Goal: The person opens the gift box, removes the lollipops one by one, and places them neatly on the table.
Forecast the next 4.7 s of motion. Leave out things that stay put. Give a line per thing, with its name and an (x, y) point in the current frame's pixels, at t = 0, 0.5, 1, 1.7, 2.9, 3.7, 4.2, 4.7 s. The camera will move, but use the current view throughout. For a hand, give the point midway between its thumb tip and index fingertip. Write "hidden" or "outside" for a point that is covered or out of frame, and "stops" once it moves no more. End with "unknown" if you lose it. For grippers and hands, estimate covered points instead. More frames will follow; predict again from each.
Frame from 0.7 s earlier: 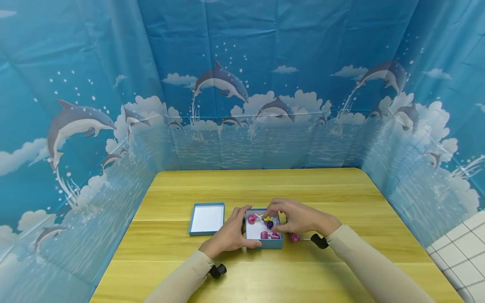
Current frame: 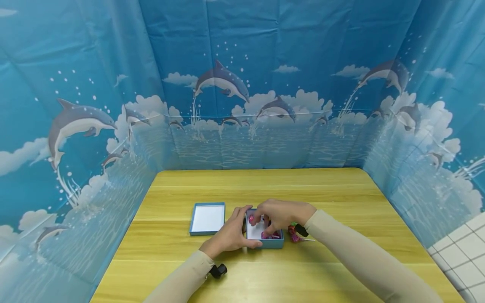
pink lollipop: (265, 236) (263, 234) (262, 231) (261, 221) (284, 203) (305, 203) (310, 205) (313, 207)
right hand: (265, 231) (267, 236) (266, 231) (265, 221) (288, 205) (310, 204) (314, 206) (318, 208)

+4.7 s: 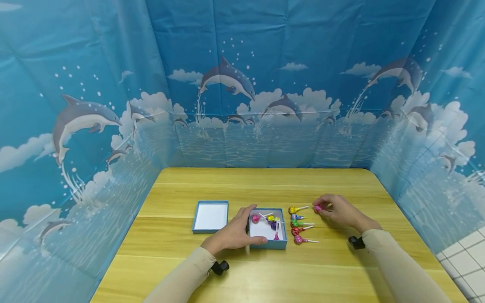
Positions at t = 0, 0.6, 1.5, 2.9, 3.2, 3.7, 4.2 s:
pink lollipop: (277, 236) (277, 236) (277, 236) (277, 236) (277, 236) (275, 235) (268, 230)
right hand: (322, 209) (323, 209) (313, 206) (279, 229) (281, 235) (283, 236) (274, 227)

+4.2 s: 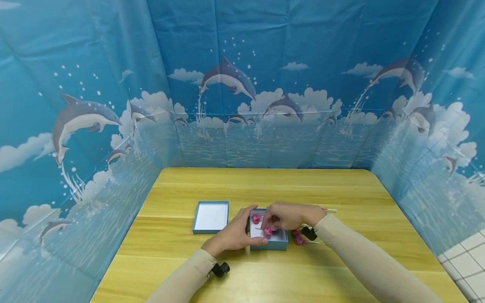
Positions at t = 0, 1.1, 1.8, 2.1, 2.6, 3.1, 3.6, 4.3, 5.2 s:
pink lollipop: (268, 231) (266, 221) (269, 216) (273, 215) (283, 212) (294, 213) (303, 214) (319, 214) (325, 218)
right hand: (274, 228) (271, 221) (274, 218) (277, 217) (287, 214) (297, 214) (308, 215) (324, 215) (330, 218)

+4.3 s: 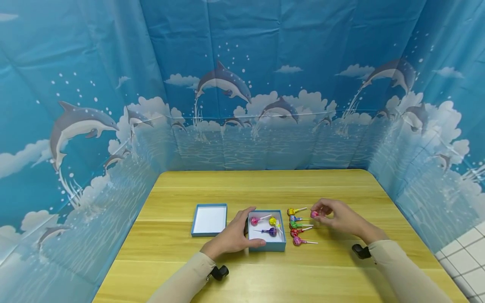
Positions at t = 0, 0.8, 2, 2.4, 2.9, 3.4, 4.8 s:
right hand: (321, 215) (327, 218) (325, 217) (326, 216) (327, 215) (316, 211) (263, 223)

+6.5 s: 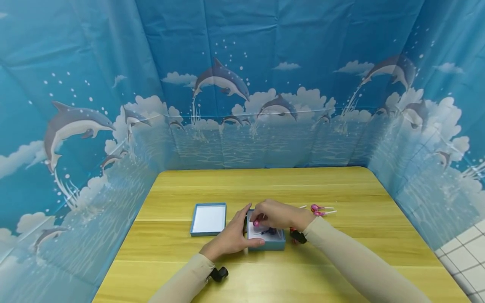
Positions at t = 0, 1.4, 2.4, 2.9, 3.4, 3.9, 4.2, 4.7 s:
pink lollipop: (257, 223) (265, 216) (278, 214) (284, 214) (294, 214) (306, 213) (312, 214) (319, 216)
right hand: (261, 224) (270, 219) (282, 216) (288, 216) (299, 214) (310, 214) (316, 214) (322, 216)

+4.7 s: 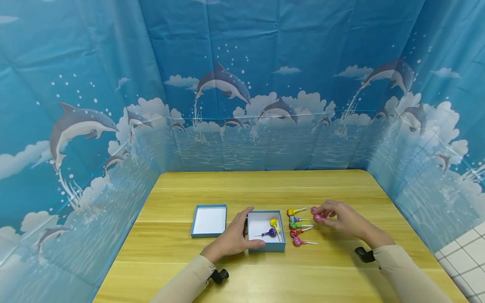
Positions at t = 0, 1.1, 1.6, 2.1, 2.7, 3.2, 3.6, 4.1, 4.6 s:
right hand: (322, 218) (328, 225) (326, 227) (327, 227) (327, 225) (328, 223) (323, 221) (310, 220) (296, 219)

